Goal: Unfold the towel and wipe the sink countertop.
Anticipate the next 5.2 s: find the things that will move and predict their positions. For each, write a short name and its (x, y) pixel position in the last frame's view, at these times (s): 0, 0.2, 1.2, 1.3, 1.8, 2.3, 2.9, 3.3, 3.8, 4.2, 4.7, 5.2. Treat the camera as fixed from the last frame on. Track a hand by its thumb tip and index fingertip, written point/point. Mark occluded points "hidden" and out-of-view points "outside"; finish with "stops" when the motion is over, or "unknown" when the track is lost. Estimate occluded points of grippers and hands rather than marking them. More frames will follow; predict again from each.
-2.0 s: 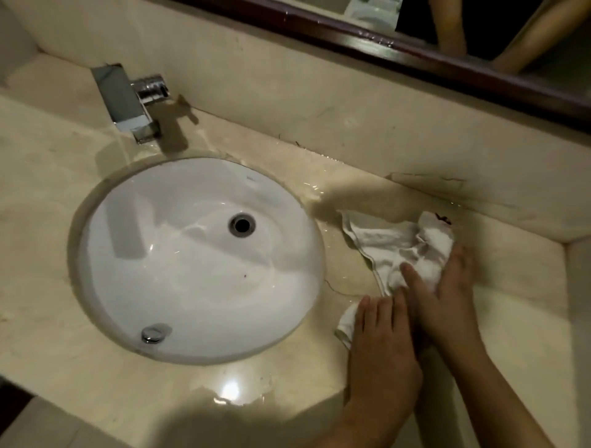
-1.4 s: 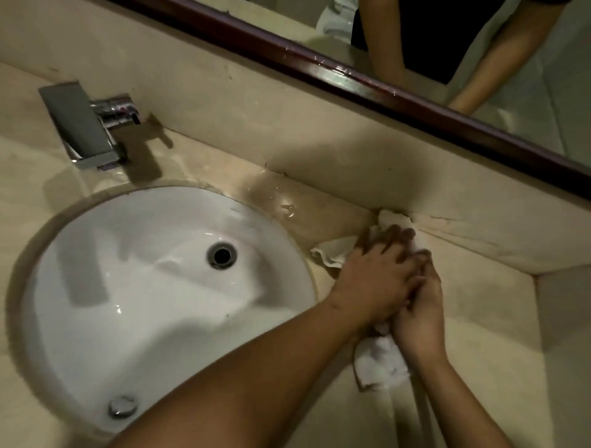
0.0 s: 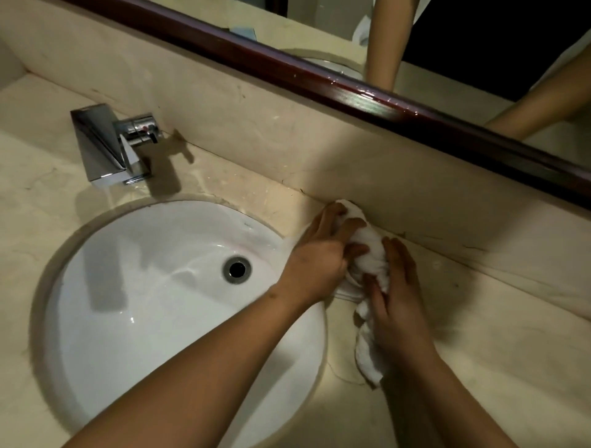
white towel with dark red logo: (362, 263) (338, 245) (261, 219) (300, 235) (460, 372) (419, 342) outside outside outside outside outside outside
left hand: (362, 245)/(359, 223) (332, 223)/(325, 206) (241, 190)/(237, 184) (283, 198)/(280, 190) (512, 349)/(480, 325) (510, 418)/(456, 347) outside outside outside outside outside outside
right hand: (370, 273)/(387, 236) (352, 244)/(359, 213) (273, 210)/(267, 185) (311, 226)/(306, 202) (526, 394)/(508, 372) (437, 315)/(423, 291) (395, 438)/(387, 403) outside/(355, 386) outside outside outside outside

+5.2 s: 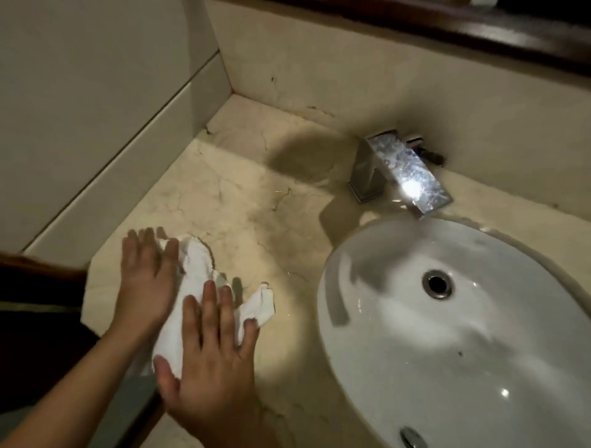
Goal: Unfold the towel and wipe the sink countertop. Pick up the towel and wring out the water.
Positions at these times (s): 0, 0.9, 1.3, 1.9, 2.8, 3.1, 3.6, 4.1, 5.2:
white towel with dark red logo: (189, 291) (284, 278) (249, 260) (296, 328) (227, 323) (238, 339) (350, 354) hidden hidden
left hand: (171, 241)/(149, 227) (340, 229)/(340, 190) (277, 222)/(271, 182) (353, 286)/(342, 228) (214, 284)/(247, 260) (212, 292)/(243, 267) (335, 427)/(325, 308) outside/(586, 219) outside
right hand: (166, 357)/(199, 301) (237, 318)/(275, 287) (186, 318)/(218, 273) (266, 375)/(298, 333) (244, 403)/(282, 340) (335, 400)/(346, 413) (480, 372)/(459, 366) unknown

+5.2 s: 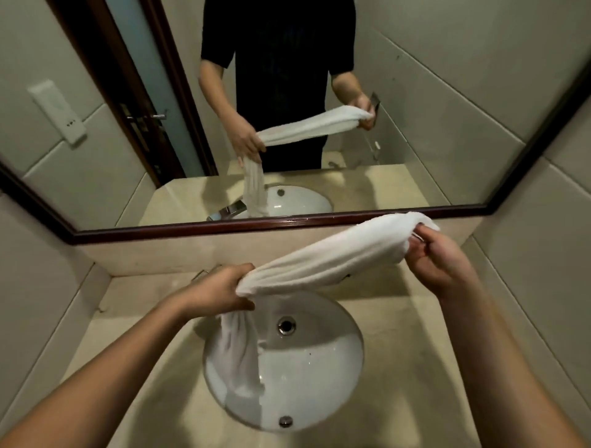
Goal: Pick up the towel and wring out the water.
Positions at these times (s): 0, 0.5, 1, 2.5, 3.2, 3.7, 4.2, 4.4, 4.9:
white towel with dark red logo: (300, 272) (291, 274) (266, 237) (271, 222) (259, 245) (268, 277) (261, 300) (248, 316) (258, 324)
left hand: (253, 308)/(258, 284) (264, 261)/(285, 216) (253, 207)/(242, 167) (258, 196)/(253, 178) (209, 204)/(243, 183) (272, 244)/(259, 245) (235, 254)/(257, 241) (239, 262)/(264, 242) (272, 286)/(260, 282)
right hand: (411, 226)/(402, 220) (372, 282)/(368, 273) (252, 291)/(281, 251) (277, 260)/(283, 208) (254, 295)/(253, 252) (250, 314)/(264, 286) (246, 338)/(247, 320) (246, 351)/(233, 352) (239, 351)/(250, 341)

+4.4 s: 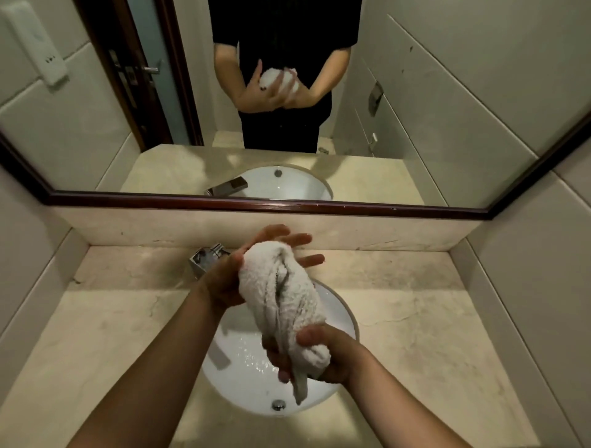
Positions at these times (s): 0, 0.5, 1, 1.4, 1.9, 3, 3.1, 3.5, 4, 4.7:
white towel with dark red logo: (284, 305) (277, 311) (278, 307) (282, 302) (274, 302) (278, 315) (276, 318) (268, 322) (272, 312) (282, 321)
left hand: (278, 247)/(301, 227) (294, 272)/(281, 268) (287, 267)/(280, 262) (287, 261)/(292, 250) (285, 275)/(279, 277) (286, 270)/(295, 238) (288, 272)/(294, 245) (277, 280)/(286, 273) (273, 266)/(275, 271) (289, 272)/(287, 240)
right hand: (289, 343)/(260, 341) (258, 339)/(266, 327) (261, 340)/(268, 311) (294, 325)/(263, 317) (259, 330)/(267, 319) (279, 362)/(268, 339) (268, 363)/(267, 345) (254, 348)/(257, 337) (264, 348)/(271, 319) (264, 369)/(270, 347)

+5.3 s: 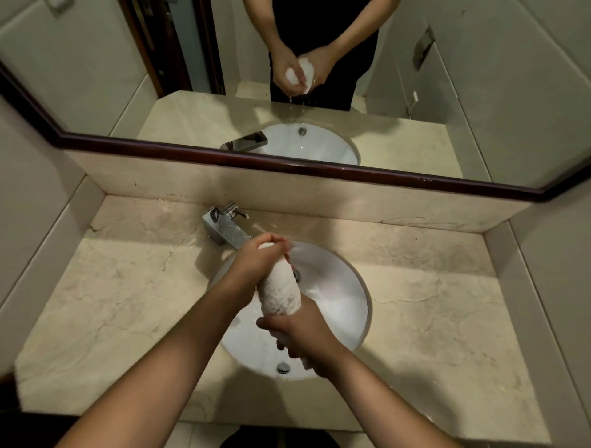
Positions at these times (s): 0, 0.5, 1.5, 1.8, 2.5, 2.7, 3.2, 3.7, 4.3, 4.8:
white towel with dark red logo: (280, 291) (303, 292) (290, 297) (304, 308) (292, 301) (293, 299) (299, 306) (291, 313) (292, 324) (321, 291)
left hand: (292, 247)/(291, 247) (306, 238)/(301, 229) (307, 250)/(308, 249) (310, 277)/(341, 246) (309, 281)/(298, 263) (310, 279)/(299, 260) (315, 258)/(322, 256) (301, 270)/(314, 247) (294, 290)/(306, 285) (318, 274)/(301, 264)
right hand: (259, 324)/(272, 312) (304, 342)/(268, 317) (271, 334)/(277, 322) (289, 334)/(260, 330) (274, 335)/(274, 329) (269, 330)/(274, 322) (296, 346)/(273, 326) (282, 346)/(283, 330) (278, 350)/(290, 339) (326, 330)/(322, 310)

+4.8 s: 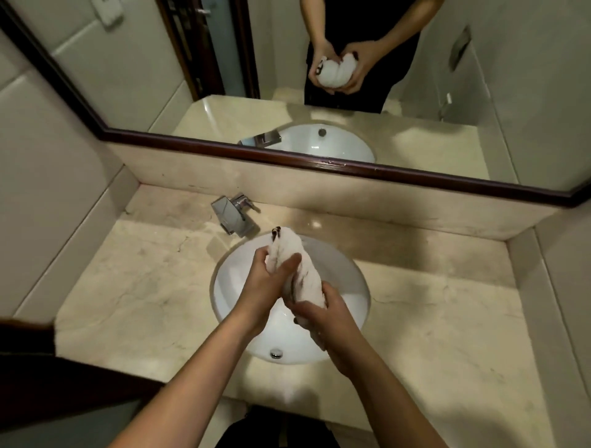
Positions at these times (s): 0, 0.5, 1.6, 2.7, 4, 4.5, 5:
white towel with dark red logo: (298, 272) (249, 265) (40, 285) outside (23, 285) (53, 266) (138, 294)
left hand: (297, 257)/(286, 248) (201, 223)/(224, 223) outside/(31, 254) outside outside outside (61, 315)/(59, 308)
right hand: (295, 307)/(299, 291) (330, 249)/(321, 255) (63, 188)/(50, 190) (86, 266)/(98, 294) (181, 198)/(192, 227) (185, 220)/(185, 223) (203, 341)/(200, 332)

